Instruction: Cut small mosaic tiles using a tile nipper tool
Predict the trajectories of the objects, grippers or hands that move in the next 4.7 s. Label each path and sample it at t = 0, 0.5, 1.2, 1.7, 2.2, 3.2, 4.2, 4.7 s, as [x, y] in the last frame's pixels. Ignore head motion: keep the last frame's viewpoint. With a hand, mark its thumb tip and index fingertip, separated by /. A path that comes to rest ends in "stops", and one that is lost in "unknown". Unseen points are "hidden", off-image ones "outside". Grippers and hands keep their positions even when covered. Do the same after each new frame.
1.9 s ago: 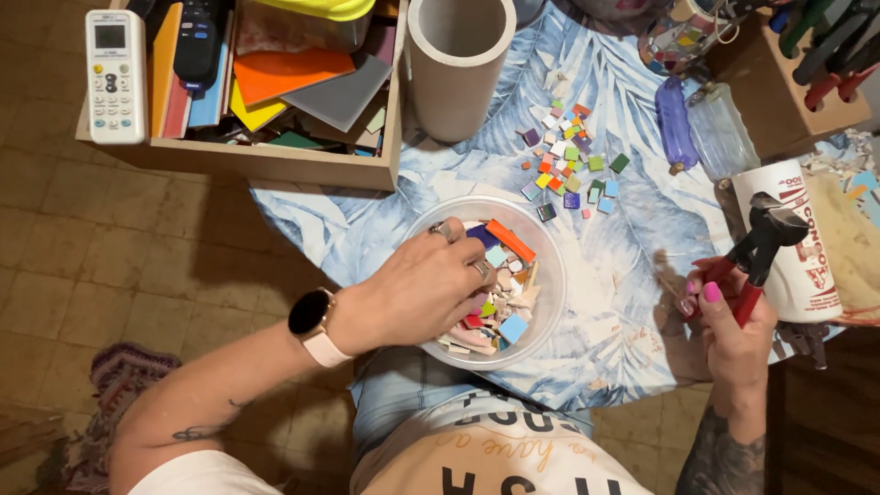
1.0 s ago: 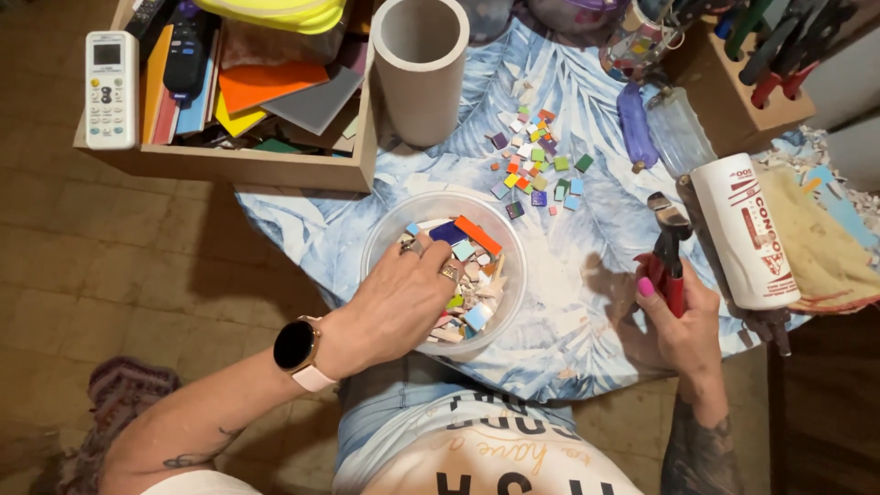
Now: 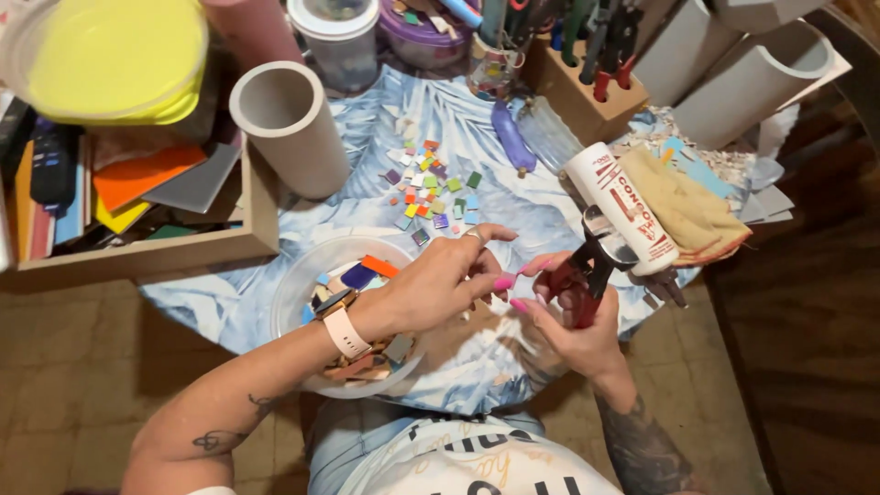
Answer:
red-handled tile nipper: [593, 264] [591, 261] [590, 292] [585, 295] [589, 302] stops
left hand: [508, 270]/[523, 255] [491, 251]/[504, 256] [524, 257]/[514, 284] [522, 264]/[512, 284] [527, 270]/[516, 291] [526, 276]/[516, 293] stops
right hand: [513, 301]/[539, 270] [515, 291]/[541, 266] [613, 323]/[595, 288] [608, 328]/[587, 290] [617, 338]/[600, 311] [611, 337]/[590, 297] [613, 332]/[594, 313] [607, 333]/[583, 295]

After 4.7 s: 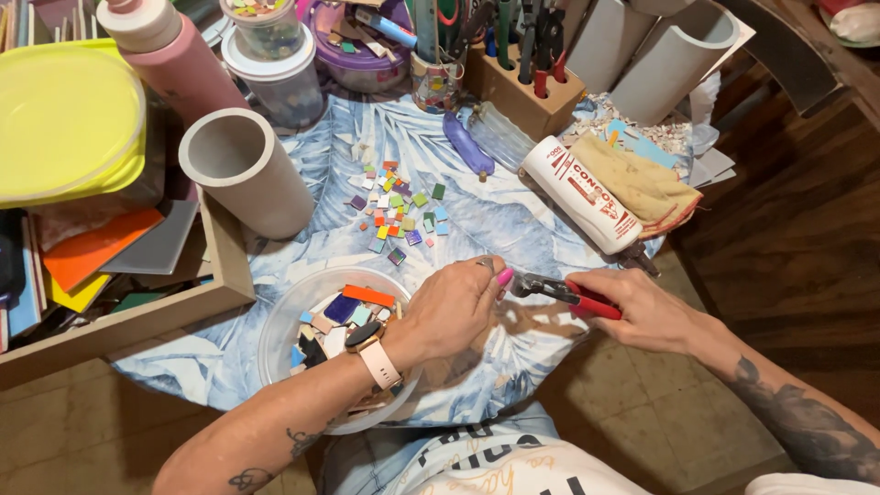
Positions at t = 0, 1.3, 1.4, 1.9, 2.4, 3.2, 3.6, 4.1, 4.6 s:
red-handled tile nipper: [564, 292] [578, 273] [582, 260] [565, 255] [555, 252] [567, 285] stops
small mauve tile: hidden hidden hidden hidden [519, 263] [506, 277] hidden hidden hidden
left hand: [501, 278]/[493, 297] [482, 240]/[504, 256] [475, 234]/[503, 249] [492, 245]/[507, 256] [510, 261]/[516, 280] [507, 266]/[501, 296] [501, 269]/[498, 292] stops
right hand: [591, 316]/[561, 285] [577, 301]/[569, 280] [571, 290]/[566, 300] [540, 283]/[549, 255] [520, 274]/[535, 256] [590, 309]/[566, 278] [588, 312]/[564, 277] stops

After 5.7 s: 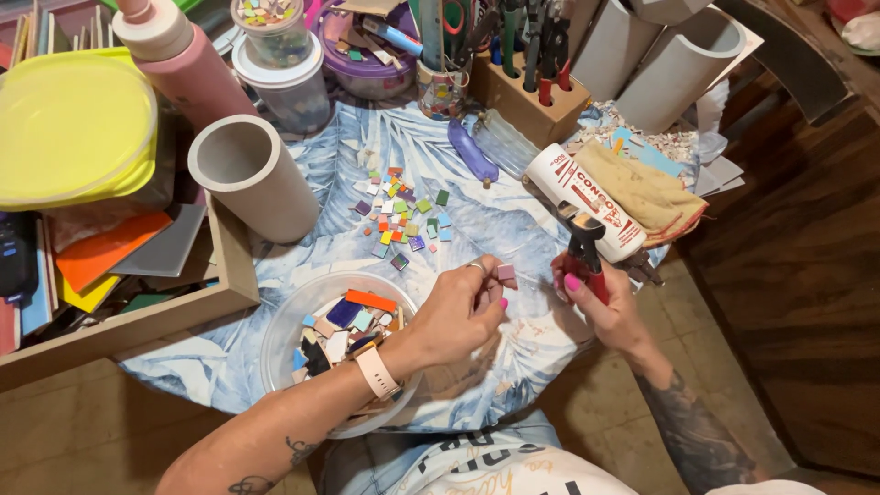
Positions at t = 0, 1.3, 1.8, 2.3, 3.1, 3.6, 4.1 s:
red-handled tile nipper: [586, 256] [583, 239] [581, 243] [581, 244] [567, 247] [566, 249] [578, 306]
small mauve tile: [506, 272] [423, 252] stops
small red tile: hidden [345, 387] [345, 387] [345, 387] [336, 342] [343, 307] [502, 337]
left hand: [499, 302]/[507, 288] [344, 284]/[350, 276] [286, 359]/[278, 351] [344, 390]/[338, 383] [340, 346]/[327, 331] [334, 324]/[348, 292] [493, 364]/[496, 317]
right hand: [569, 278]/[556, 272] [556, 275]/[554, 263] [552, 277]/[551, 261] [552, 280]/[551, 263] [545, 286]/[546, 264] [546, 285]/[547, 262] [517, 356]/[529, 317]

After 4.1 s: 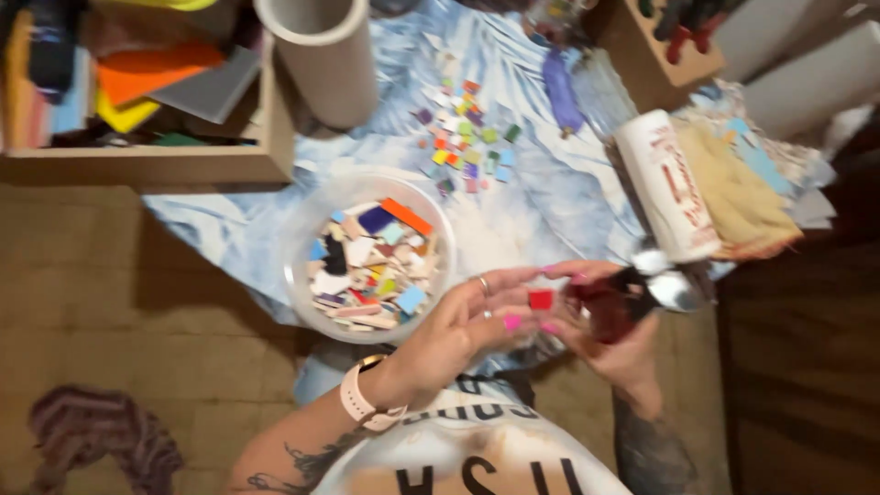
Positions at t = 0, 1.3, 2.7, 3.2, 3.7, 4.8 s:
red-handled tile nipper: [635, 294] [626, 280] stops
small red tile: [540, 298] [565, 253] [567, 259] stops
left hand: [523, 323]/[538, 277] [560, 241]/[550, 280] [550, 237]/[544, 286] [564, 256]/[556, 285] stops
right hand: [546, 323]/[576, 288] [643, 311]/[631, 269] [646, 316]/[630, 282] [640, 316]/[625, 280] [641, 318]/[623, 282] [638, 316]/[622, 275]

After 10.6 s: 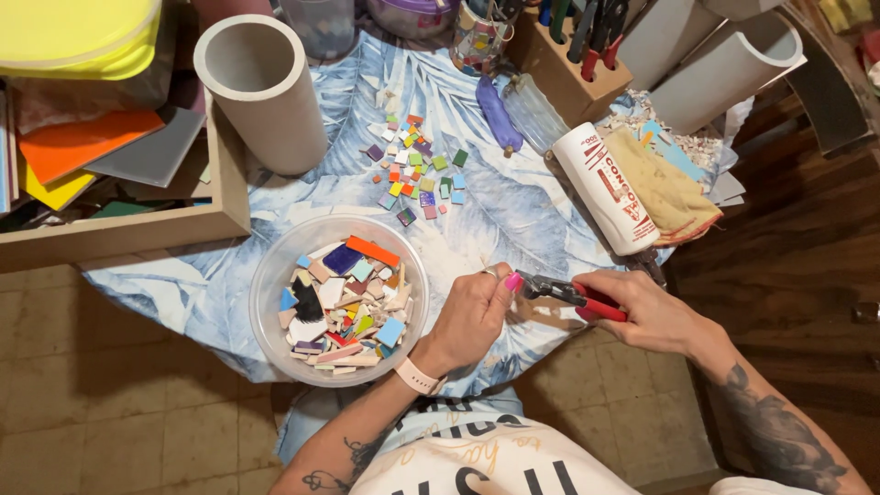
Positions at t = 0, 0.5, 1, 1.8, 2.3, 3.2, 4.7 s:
red-handled tile nipper: [573, 296] [573, 297] [574, 272] [561, 276] [561, 291] [556, 292] [572, 285]
small red tile: [520, 282] [520, 283] [542, 304] [526, 295] [508, 268] [509, 268] [510, 280]
left hand: [512, 275]/[508, 302] [513, 275]/[509, 305] [536, 295]/[524, 325] [526, 290]/[522, 316] [499, 262]/[502, 284] [499, 265]/[504, 287] [500, 274]/[504, 300]
right hand: [587, 321]/[569, 293] [591, 322]/[571, 295] [537, 311]/[541, 279] [538, 295]/[539, 284] [577, 322]/[563, 283] [572, 324]/[555, 284] [580, 316]/[574, 277]

